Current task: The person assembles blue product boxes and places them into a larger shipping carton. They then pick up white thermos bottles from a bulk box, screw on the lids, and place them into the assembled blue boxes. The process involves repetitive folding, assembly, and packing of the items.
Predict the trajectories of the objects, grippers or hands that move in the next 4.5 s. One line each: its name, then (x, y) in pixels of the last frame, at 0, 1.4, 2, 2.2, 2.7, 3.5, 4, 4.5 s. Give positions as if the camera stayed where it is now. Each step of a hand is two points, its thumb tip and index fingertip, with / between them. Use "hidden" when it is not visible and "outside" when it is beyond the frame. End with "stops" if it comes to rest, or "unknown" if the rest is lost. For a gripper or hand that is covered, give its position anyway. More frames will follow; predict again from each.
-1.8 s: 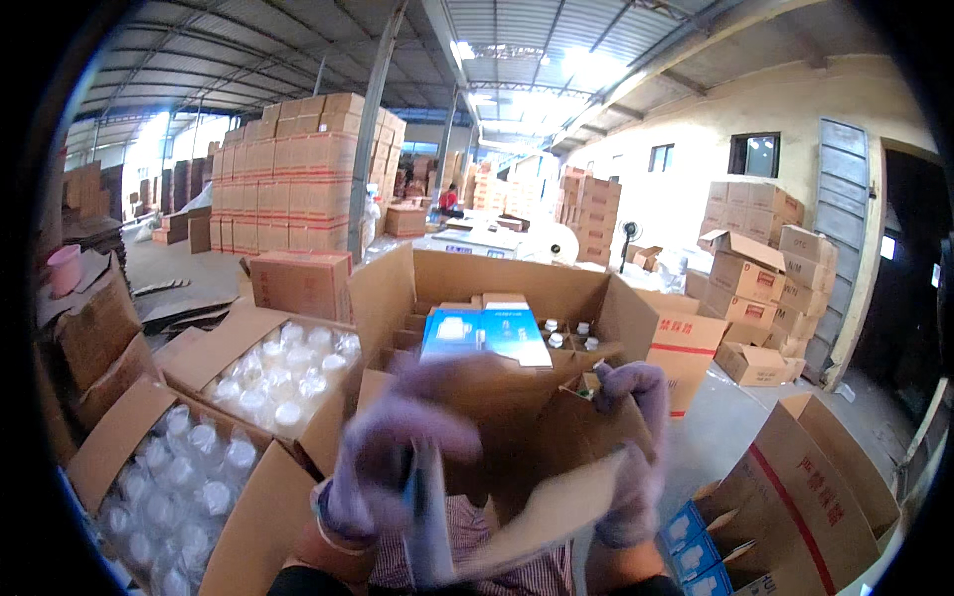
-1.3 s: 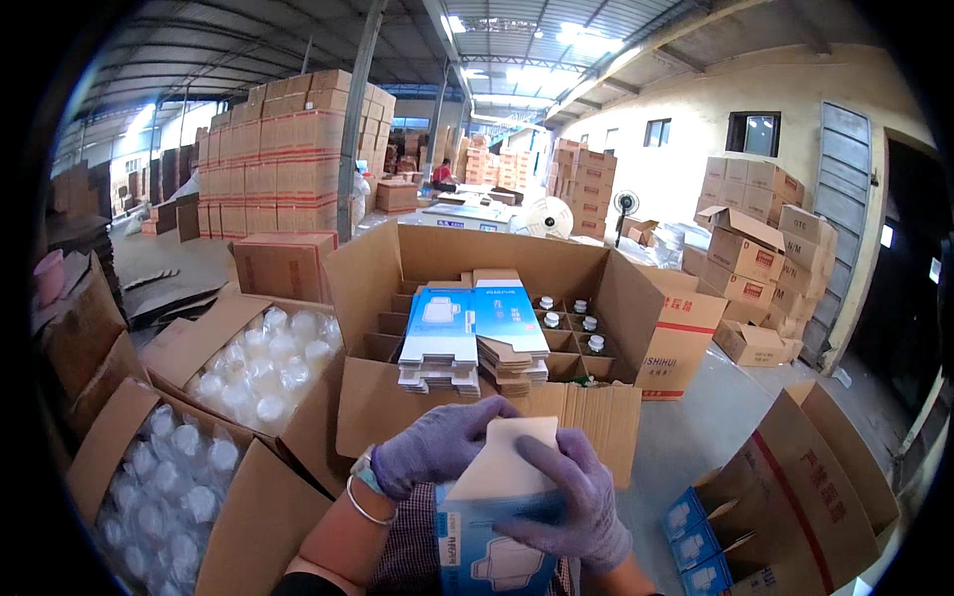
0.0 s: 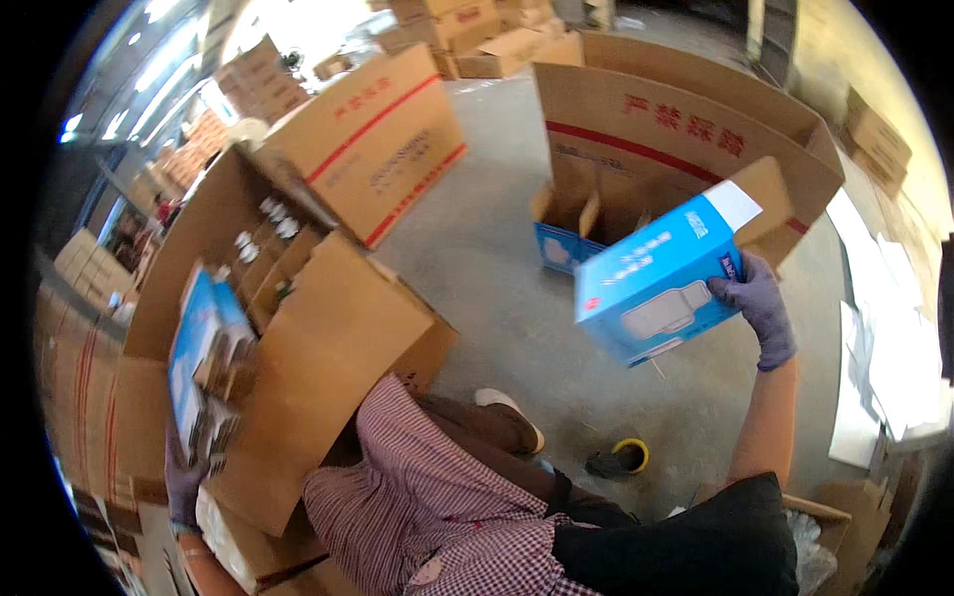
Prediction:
blue product box: (663, 276) (701, 297) stops
blue product box: (194, 358) hidden outside outside outside (296, 595) (519, 511) (771, 352)

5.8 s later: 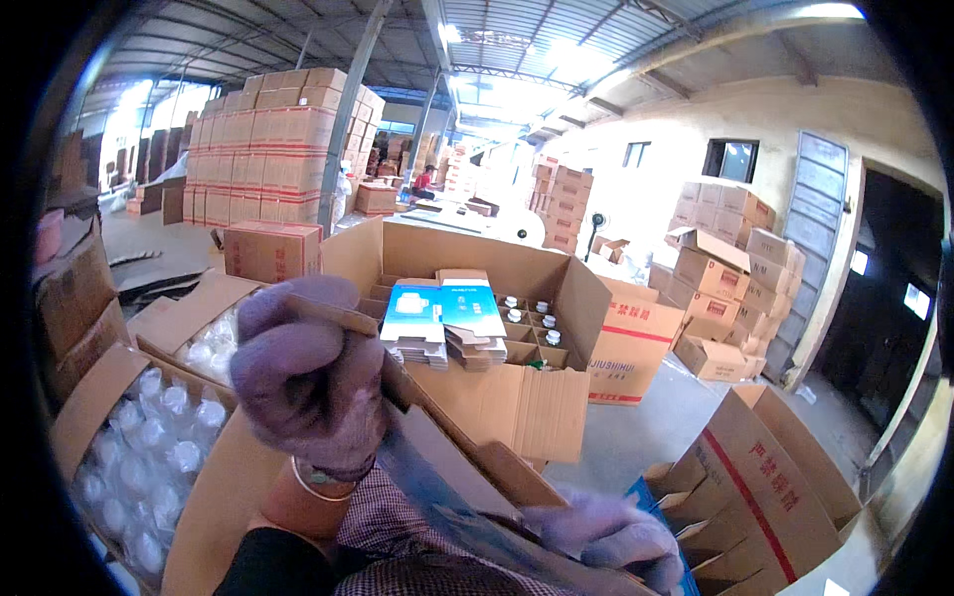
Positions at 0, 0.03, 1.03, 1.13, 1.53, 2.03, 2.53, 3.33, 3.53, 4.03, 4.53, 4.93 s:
blue product box: (455, 469) (449, 465) (458, 477) (457, 472) (522, 518) (619, 501) (624, 508) (639, 485) stops
blue product box: hidden hidden hidden hidden hidden hidden (424, 306) (461, 340) (480, 373) (509, 475) (476, 457) (462, 460)
left hand: (380, 342)/(315, 340) (368, 338)/(313, 335) (472, 392)/(479, 367) (452, 381)/(456, 357) (481, 451)/(493, 440) (433, 360)/(433, 306) (339, 348)/(351, 320) (342, 291)/(337, 274) (265, 348)/(239, 263) (423, 399)/(453, 399) (473, 405)/(458, 393) (435, 381)/(438, 373)
right hand: (629, 571)/(623, 467) (618, 574)/(602, 482) (463, 467)/(485, 400) (472, 480)/(481, 418) (589, 412)/(561, 397) (677, 479)/(675, 467) (602, 506)/(603, 505) (578, 407)/(606, 349) (610, 508)/(597, 440) (607, 434)/(597, 398) (534, 464)/(562, 401) (479, 482)/(485, 436)

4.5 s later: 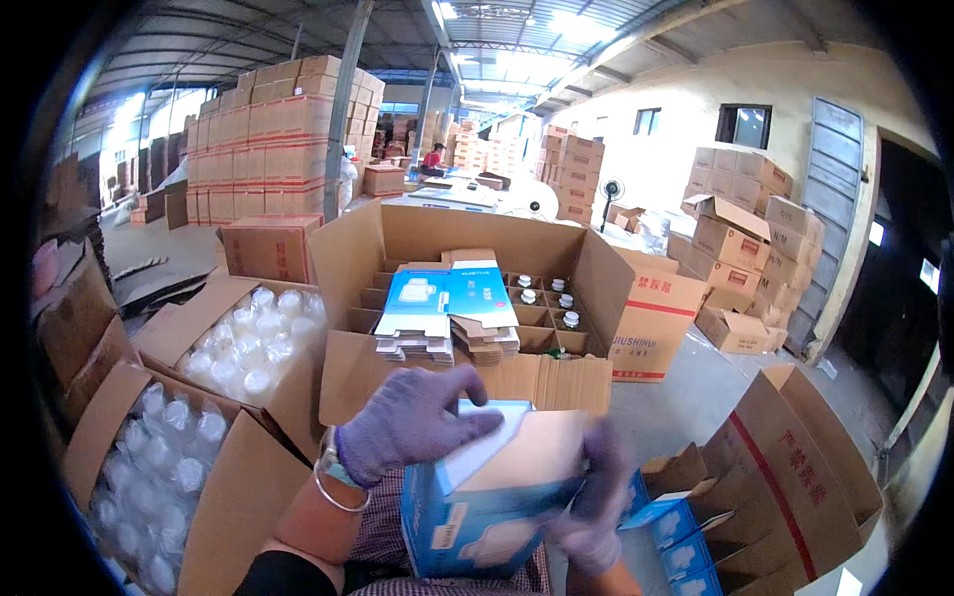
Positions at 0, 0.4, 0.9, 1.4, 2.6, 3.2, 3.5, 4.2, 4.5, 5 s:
blue product box: (484, 492) (472, 491) (582, 547) (687, 534) hidden (666, 522) stops
blue product box: hidden hidden hidden (423, 299) (473, 512) (482, 505) (462, 489) (573, 566) (694, 542) (682, 574)
left hand: (484, 421)/(467, 404) (441, 389)/(446, 378) outside/(604, 543) (366, 343)/(368, 307) (165, 305)/(172, 200) (423, 437)/(428, 439) (473, 420)/(473, 392) (512, 590)/(562, 508) (403, 350)/(401, 303) (337, 265)/(341, 258)
right hand: (554, 499)/(590, 415) (492, 508)/(501, 452) (544, 452)/(525, 438) (699, 538)/(704, 531) outside/(635, 540) (636, 453)/(596, 405) (464, 499)/(503, 399) (523, 465)/(499, 449) (748, 514)/(746, 483) (671, 576)/(675, 574)

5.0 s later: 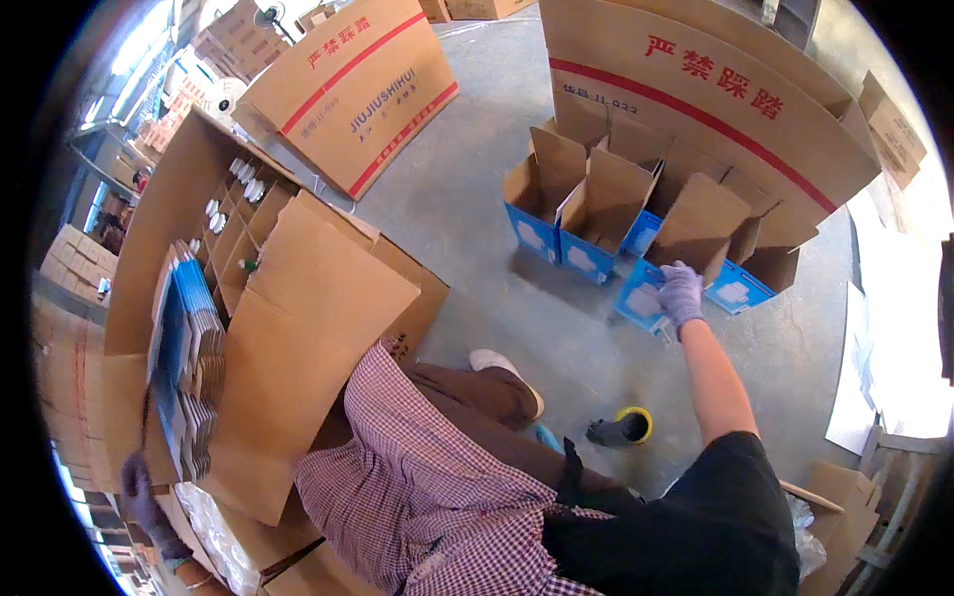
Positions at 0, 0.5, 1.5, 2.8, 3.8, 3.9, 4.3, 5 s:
blue product box: (157, 365) (150, 560) hidden outside (708, 284) (717, 281) (718, 304) (718, 304)
blue product box: hidden hidden hidden hidden (151, 383) (104, 412) hidden outside
right hand: (660, 283)/(663, 277) (534, 292)/(548, 212) outside/(178, 560) (343, 522)/(326, 497) (688, 312)/(692, 296) (685, 288)/(705, 266) outside (232, 542)/(206, 433)

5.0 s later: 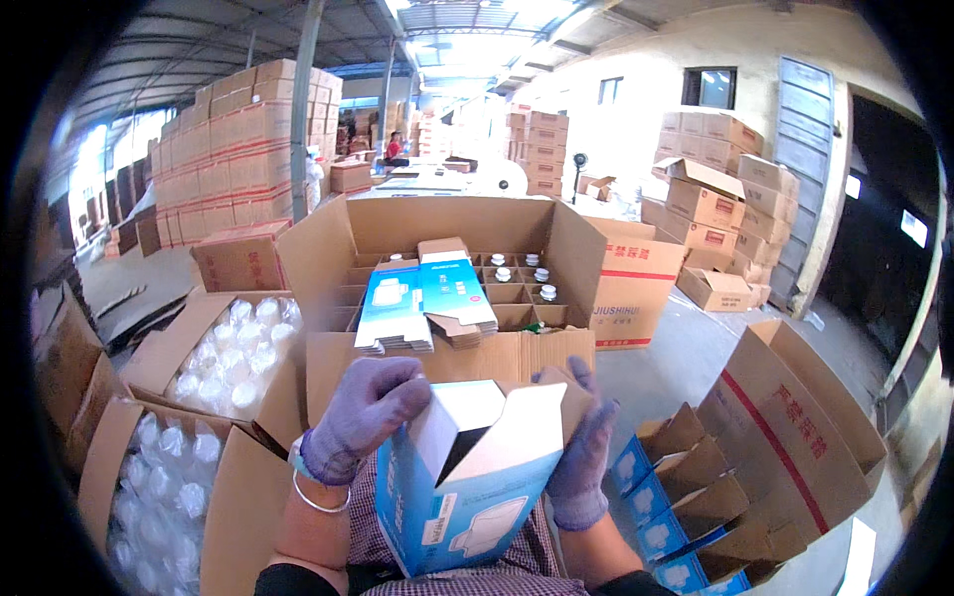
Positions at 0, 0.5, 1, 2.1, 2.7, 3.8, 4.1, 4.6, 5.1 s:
blue product box: (470, 477) (444, 461) (438, 475) (832, 530) outside (722, 587) stops
blue product box: hidden hidden hidden hidden hidden hidden hidden (401, 299) (378, 329)
left hand: (438, 391)/(424, 396) (468, 406)/(459, 379) (404, 381)/(418, 385) (359, 367)/(351, 351) (322, 385)/(316, 377) (367, 400)/(364, 382) (352, 423)/(349, 404) (362, 340)/(359, 309) (316, 362)/(300, 354)
right hand: (606, 398)/(574, 364) (474, 461)/(504, 377) (470, 511)/(458, 453) (840, 522)/(848, 513) outside outside outside (583, 578)/(589, 572) (540, 397)/(569, 331)

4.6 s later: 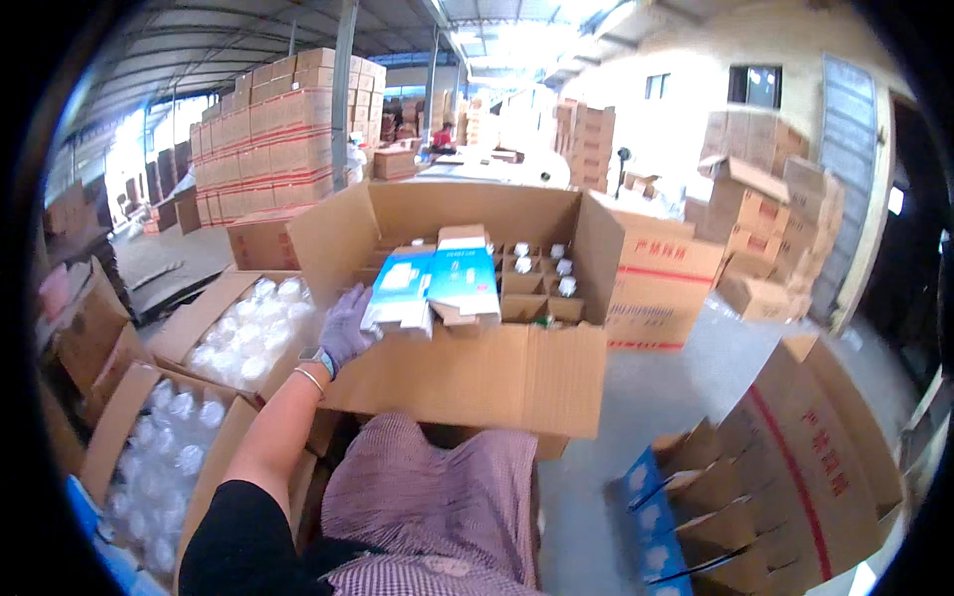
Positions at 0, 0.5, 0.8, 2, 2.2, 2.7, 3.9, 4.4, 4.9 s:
blue product box: (410, 286) (341, 311) (256, 438) (412, 468) (422, 472) (481, 586) (637, 470) (648, 440) (648, 440)
blue product box: hidden hidden hidden hidden hidden hidden (405, 283) (339, 366) (368, 518)
left hand: (373, 324)/(372, 293) (295, 339)/(283, 329) (178, 354)/(147, 328) (447, 375)/(461, 335) (405, 365)/(414, 352) outside/(403, 587) (317, 303)/(329, 282) (146, 351)/(124, 298) (300, 340)/(320, 319)
right hand: (574, 593)/(582, 588) (532, 401)/(572, 332) (452, 565)/(462, 497) (439, 459)/(483, 349) (437, 509)/(453, 442) (482, 418)/(469, 396) (607, 470)/(616, 468) (505, 445)/(530, 302) outside/(520, 558)

